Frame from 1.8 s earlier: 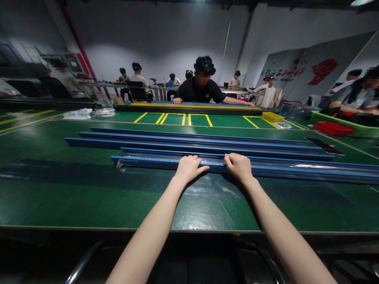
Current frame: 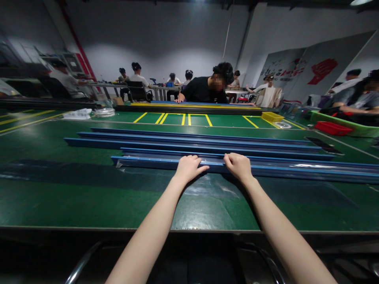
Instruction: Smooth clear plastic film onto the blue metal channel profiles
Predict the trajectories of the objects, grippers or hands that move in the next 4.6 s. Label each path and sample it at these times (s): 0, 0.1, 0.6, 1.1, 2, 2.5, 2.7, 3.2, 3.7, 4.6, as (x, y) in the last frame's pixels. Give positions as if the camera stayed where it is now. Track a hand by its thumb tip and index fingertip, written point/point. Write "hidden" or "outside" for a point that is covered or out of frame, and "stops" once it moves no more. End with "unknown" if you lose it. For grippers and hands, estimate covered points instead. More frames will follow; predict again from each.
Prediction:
left hand: (209, 168)/(199, 166) (209, 168)/(200, 166) (209, 168)/(200, 166) (203, 170)/(201, 164) (162, 165)/(163, 162) (154, 165)/(150, 160) (154, 164)/(149, 161) (155, 165)/(148, 162) (148, 166)/(142, 161) (143, 162)/(136, 162)
right hand: (225, 155)/(228, 164) (225, 155)/(228, 164) (224, 156)/(226, 164) (220, 160)/(224, 168) (189, 166)/(193, 165) (182, 165)/(186, 164) stops

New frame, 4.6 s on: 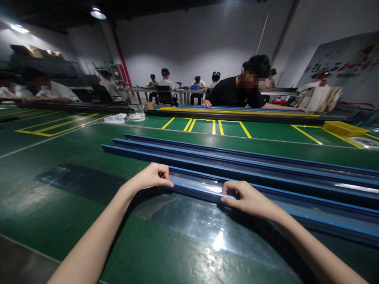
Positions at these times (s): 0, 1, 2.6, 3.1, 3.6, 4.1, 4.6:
left hand: (174, 185)/(166, 183) (168, 173)/(175, 173) unknown
right hand: (223, 199)/(227, 200) (223, 199)/(227, 201) (221, 200)/(219, 200) (199, 197)/(202, 195) (176, 191)/(182, 190) (165, 188)/(170, 185) (212, 185)/(209, 187)

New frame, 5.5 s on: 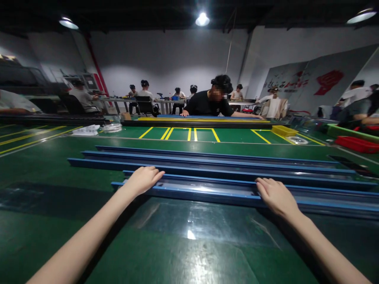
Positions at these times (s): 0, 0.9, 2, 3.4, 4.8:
blue metal channel: (272, 196) (245, 190) (220, 187) (212, 178) (203, 166)
blue metal channel: (210, 159) (210, 159) (210, 159) (201, 153) (202, 145)
blue metal channel: (210, 170) (210, 170) (210, 170) (202, 163) (202, 154)
left hand: (163, 174)/(160, 177) (202, 177)/(199, 176) (198, 177)/(196, 170) (188, 165)/(184, 166) (180, 156)/(179, 157)
right hand: (257, 184)/(256, 186) (221, 177)/(221, 179) (270, 180)/(267, 182) (244, 171)/(246, 172) (230, 160)/(232, 161)

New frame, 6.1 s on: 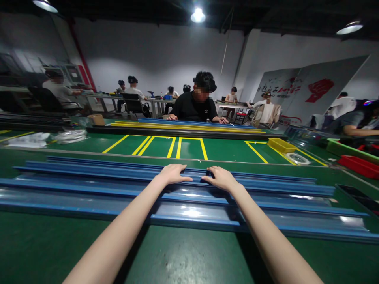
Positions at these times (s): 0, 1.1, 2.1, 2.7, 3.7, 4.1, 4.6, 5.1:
blue metal channel: (181, 174) (183, 183) (137, 245) (102, 246) (44, 259) (25, 256) (18, 257) (9, 255)
left hand: (193, 179)/(187, 166) (182, 198)/(176, 170) (139, 270)/(140, 223) (120, 261)/(126, 222) (197, 251)/(196, 233) (182, 244)/(181, 227) (164, 238)/(166, 222) (151, 239)/(156, 223)
right hand: (202, 178)/(207, 172) (200, 200)/(215, 183) outside/(183, 241) (232, 265)/(231, 238) (224, 243)/(225, 242) (220, 247)/(221, 237) (244, 248)/(241, 235) (232, 244)/(230, 234)

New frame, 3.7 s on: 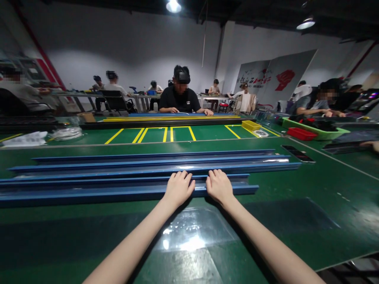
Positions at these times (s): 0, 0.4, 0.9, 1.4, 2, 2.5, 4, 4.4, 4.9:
blue metal channel: (104, 191) (92, 191) (87, 191) (81, 191) stops
clear plastic film sheet: (187, 230) (187, 230) (187, 230) (187, 230) (187, 230) (183, 226) (175, 183) (165, 183) (167, 182)
left hand: (193, 181)/(192, 176) (184, 181)/(182, 176) (172, 181)/(172, 176) (164, 181)/(165, 175) (175, 200)/(168, 205) (165, 228)/(163, 215) (129, 196)/(127, 198) (111, 175)/(110, 178) (120, 177)/(118, 176)
right hand: (209, 177)/(210, 179) (206, 177)/(207, 177) (220, 177)/(219, 175) (214, 177)/(213, 176) (199, 210)/(201, 205) (196, 222)/(200, 210) (224, 176)/(220, 172) (215, 178)/(214, 173) (216, 176)/(216, 173)

